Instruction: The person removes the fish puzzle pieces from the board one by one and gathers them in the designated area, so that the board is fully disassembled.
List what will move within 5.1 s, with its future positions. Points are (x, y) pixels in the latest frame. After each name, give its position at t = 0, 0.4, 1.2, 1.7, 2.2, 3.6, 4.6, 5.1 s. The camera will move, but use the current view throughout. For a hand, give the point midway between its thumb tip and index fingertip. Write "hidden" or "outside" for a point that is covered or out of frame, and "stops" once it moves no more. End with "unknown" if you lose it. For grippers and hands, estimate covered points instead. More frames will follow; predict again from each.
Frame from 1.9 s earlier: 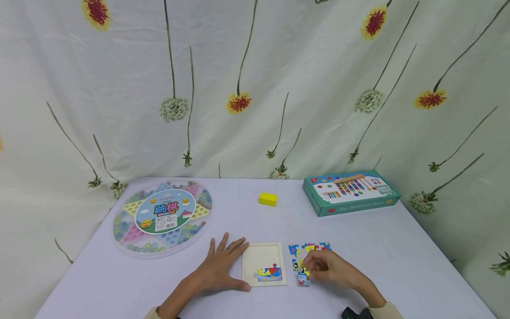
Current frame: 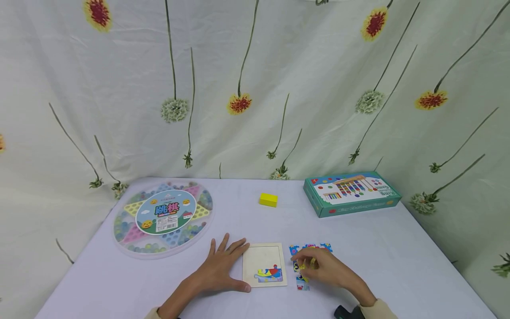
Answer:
yellow and blue edge puzzle piece: (265, 276) (265, 276) (265, 276) (265, 276) (265, 276) (264, 276) (264, 272) (270, 266)
right hand: (285, 266) (265, 264) (259, 273) (259, 273) (260, 273) (259, 275) (258, 268) (265, 261)

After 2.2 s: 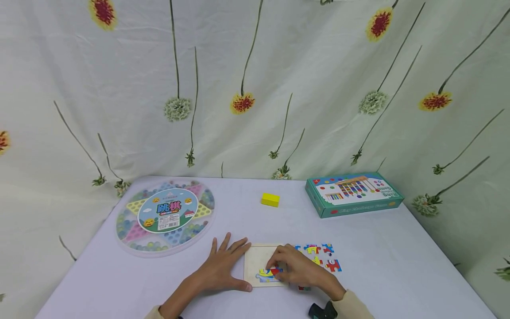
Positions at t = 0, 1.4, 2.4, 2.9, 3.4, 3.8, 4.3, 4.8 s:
yellow and blue edge puzzle piece: (266, 276) (266, 276) (265, 272) (272, 266) (300, 263) (315, 270) (319, 281) (320, 283)
right hand: (261, 273) (260, 275) (259, 268) (267, 261) (294, 259) (310, 267) (314, 277) (314, 278)

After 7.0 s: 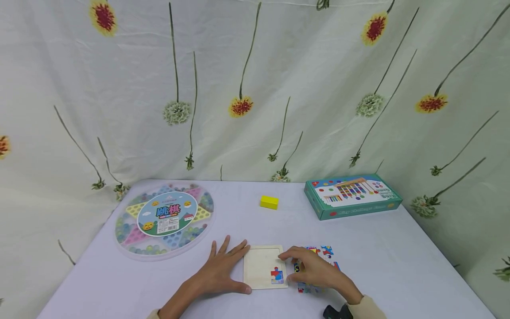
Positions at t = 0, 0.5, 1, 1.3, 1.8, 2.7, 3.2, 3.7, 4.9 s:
red and blue corner puzzle piece: (277, 276) (277, 276) (277, 276) (275, 275) (275, 274) (282, 272) (304, 270) (316, 270) (339, 279)
right hand: (272, 268) (267, 273) (267, 273) (266, 273) (265, 274) (272, 271) (294, 270) (306, 270) (327, 276)

